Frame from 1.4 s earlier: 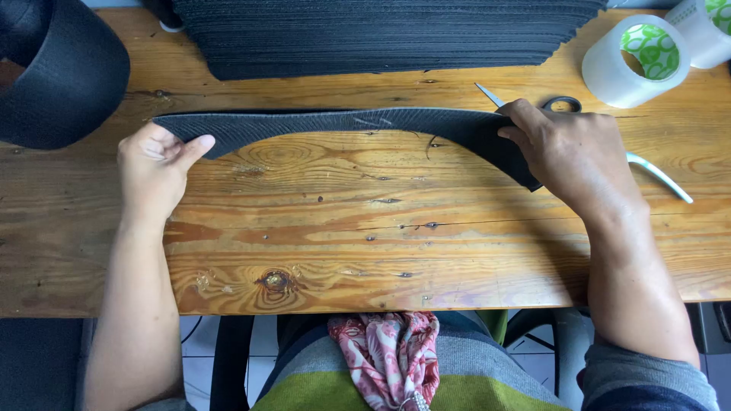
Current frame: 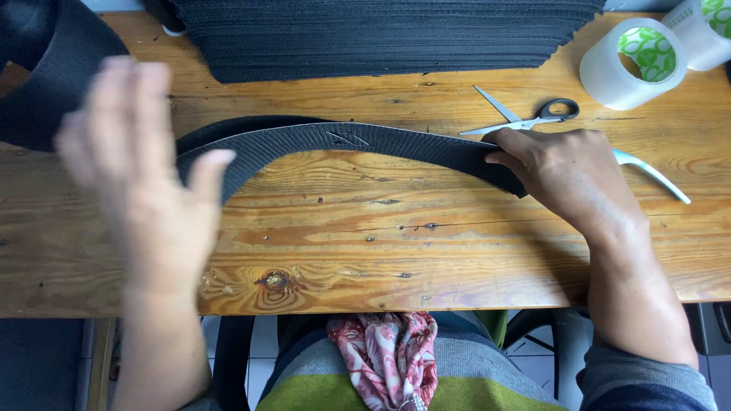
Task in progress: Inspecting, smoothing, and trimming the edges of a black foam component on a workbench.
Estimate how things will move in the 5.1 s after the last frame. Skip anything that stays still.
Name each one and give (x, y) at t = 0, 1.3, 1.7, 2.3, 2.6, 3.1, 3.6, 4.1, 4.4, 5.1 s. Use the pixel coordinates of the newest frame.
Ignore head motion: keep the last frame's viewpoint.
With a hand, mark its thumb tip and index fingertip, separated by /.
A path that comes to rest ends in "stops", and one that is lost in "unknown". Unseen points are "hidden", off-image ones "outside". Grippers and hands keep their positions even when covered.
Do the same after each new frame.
black foam strips with cut-out logo: (346, 138) (242, 134) (237, 138) (227, 141) (228, 142) stops
light blue brush: (646, 167) (646, 167) (646, 167) (661, 162) (593, 81) (437, 54) (427, 76) (428, 89) (450, 111) (403, 130)
left hand: (237, 140)/(155, 70) (192, 86)/(175, 118) (180, 88)/(165, 119) (165, 89)/(155, 119) (166, 94)/(159, 119) (168, 95)/(161, 123) (170, 95)/(161, 123) stops
right hand: (496, 154)/(504, 144) (574, 82)/(577, 79) (597, 141)/(607, 109) (648, 169)/(652, 149) (614, 102)/(603, 100) (482, 84)/(477, 57) (485, 95)/(461, 71) (494, 107)/(481, 88) (490, 126)/(475, 108) (464, 146)/(437, 114)

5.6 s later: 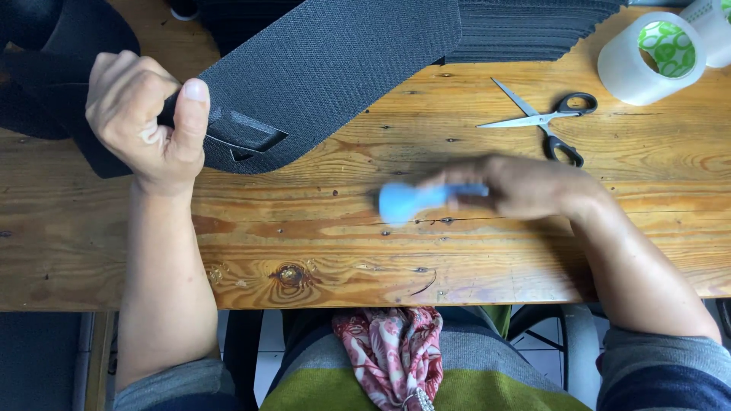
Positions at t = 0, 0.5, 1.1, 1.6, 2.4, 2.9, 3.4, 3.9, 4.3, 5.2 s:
light blue brush: (428, 198) (428, 109) (453, 229) (447, 104) (484, 76) (497, 69) (465, 77) (434, 79) (462, 69) (459, 118)
left hand: (193, 81)/(176, 113) (196, 81)/(178, 115) (188, 82)/(172, 113) (173, 82)/(163, 113) (171, 82)/(162, 111) (177, 82)/(167, 113) (181, 83)/(169, 113) (185, 88)/(169, 116) (186, 86)/(171, 115) (189, 81)/(175, 111)
right hand: (452, 202)/(416, 189) (447, 129)/(429, 100) (466, 231)/(450, 226) (472, 124)/(456, 99) (508, 92)/(491, 68) (530, 85)/(512, 68) (487, 95)/(476, 71) (446, 91)/(435, 65) (482, 85)/(467, 62) (479, 127)/(465, 117)

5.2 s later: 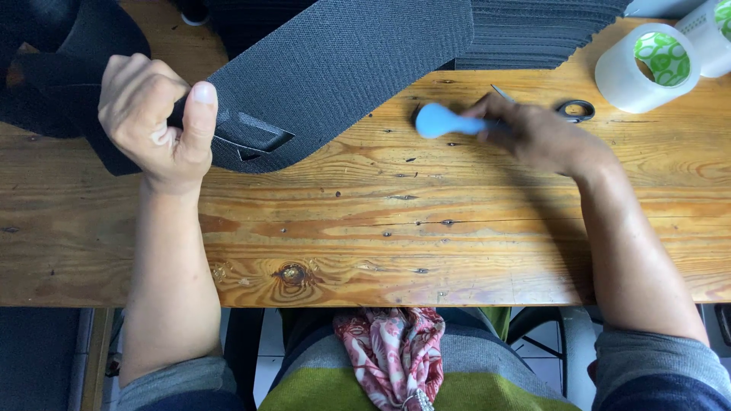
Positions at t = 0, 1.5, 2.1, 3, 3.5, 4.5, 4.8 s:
light blue brush: (460, 123) (397, 233) (521, 81) (478, 95) (447, 93) (506, 211) (484, 246)
right hand: (480, 133)/(466, 123) (424, 229)/(397, 226) (543, 96)/(535, 80) (503, 111)/(489, 94) (461, 109)/(453, 91) (536, 216)/(508, 207) (522, 250)/(494, 243)

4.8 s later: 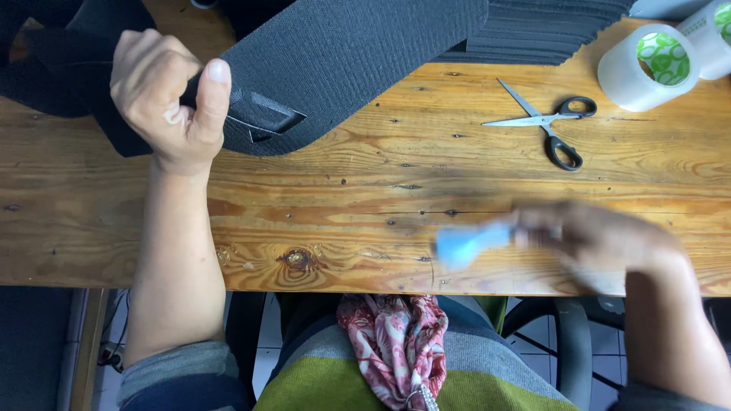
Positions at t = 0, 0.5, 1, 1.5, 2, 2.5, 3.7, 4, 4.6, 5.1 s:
black foam strips with cut-out logo: (266, 115) (258, 113) (262, 115) (264, 116) (264, 118) (300, 134) (383, 125) (412, 107) (416, 95) (408, 98)
light blue brush: (485, 237) (330, 174) (392, 145) (350, 278) (389, 257) (634, 125) (663, 127) stops
left hand: (215, 63)/(194, 95) (202, 63)/(186, 91) (207, 64)/(191, 94) (210, 66)/(194, 93) (211, 69)/(196, 96) (266, 86)/(241, 113) (365, 121)/(352, 101) (275, 95)/(265, 74) (247, 70)/(225, 78) (233, 64)/(208, 83)
right hand: (523, 241)/(496, 234) (363, 190)/(372, 197) (421, 173)/(410, 157) (377, 276)/(350, 275) (415, 254)/(384, 252) (664, 126)/(650, 136) (538, 128)/(547, 127) (566, 119)/(576, 117) (571, 118)/(582, 109) (564, 126)/(563, 120)

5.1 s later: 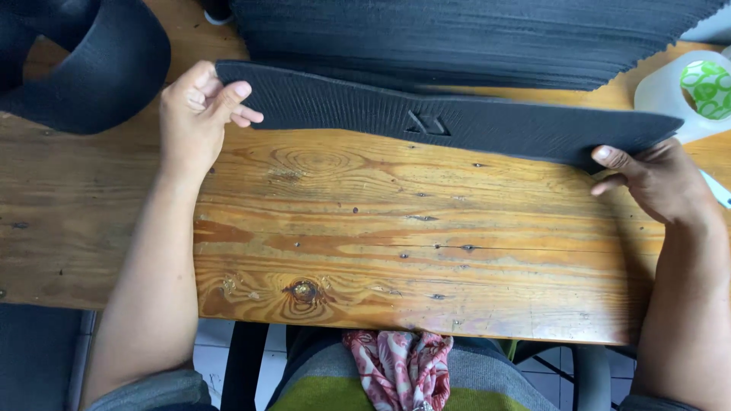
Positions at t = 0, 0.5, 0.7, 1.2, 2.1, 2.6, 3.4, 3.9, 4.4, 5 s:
black foam strips with cut-out logo: (428, 120) (435, 114) (433, 115) (412, 117) (381, 118) (394, 112) (422, 109) (421, 110) (416, 110) (384, 115)
left hand: (247, 81)/(221, 101) (250, 80)/(221, 107) (249, 79)/(225, 104) (227, 73)/(207, 98) (192, 68)/(164, 94) (204, 72)/(172, 94) (227, 75)/(214, 85) (227, 75)/(216, 89) (224, 76)/(209, 90) (192, 69)/(178, 85)
right hand: (596, 152)/(594, 145) (598, 145)/(595, 134) (598, 145)/(594, 134) (583, 153)/(586, 152) (560, 149)/(548, 170) (571, 144)/(563, 133) (600, 137)/(591, 119) (599, 134)/(592, 115) (595, 137)/(590, 122) (572, 149)/(577, 159)

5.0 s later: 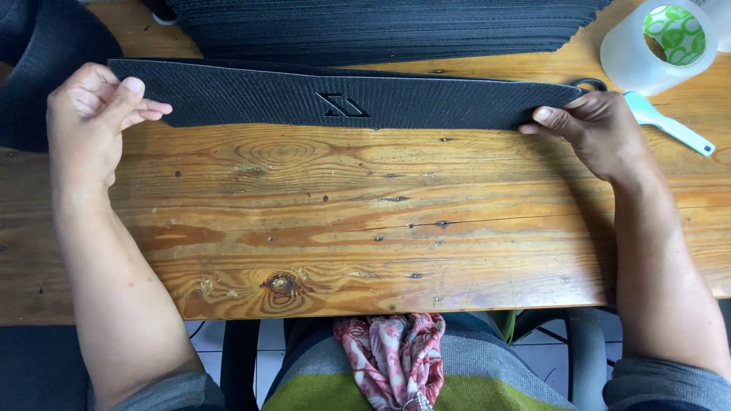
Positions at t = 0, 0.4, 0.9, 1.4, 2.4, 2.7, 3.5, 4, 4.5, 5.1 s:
black foam strips with cut-out logo: (342, 103) (341, 99) (371, 89) (376, 86) (320, 154) (322, 116) (334, 110) (323, 117) (316, 173) (437, 89)
left hand: (141, 77)/(128, 95) (139, 76)/(127, 91) (171, 80)/(158, 87) (175, 78)/(160, 83) (128, 150)/(118, 146) (94, 118)/(78, 130) (132, 110)/(115, 122) (117, 111)/(102, 117) (121, 189)/(113, 188) (241, 79)/(231, 84)
right hand: (537, 116)/(543, 126) (535, 112)/(539, 129) (565, 95)/(570, 103) (569, 92)/(573, 86) (499, 145)/(531, 156) (534, 110)/(552, 121) (527, 109)/(559, 128) (520, 124)/(557, 137) (503, 153)/(543, 158) (628, 98)/(625, 90)

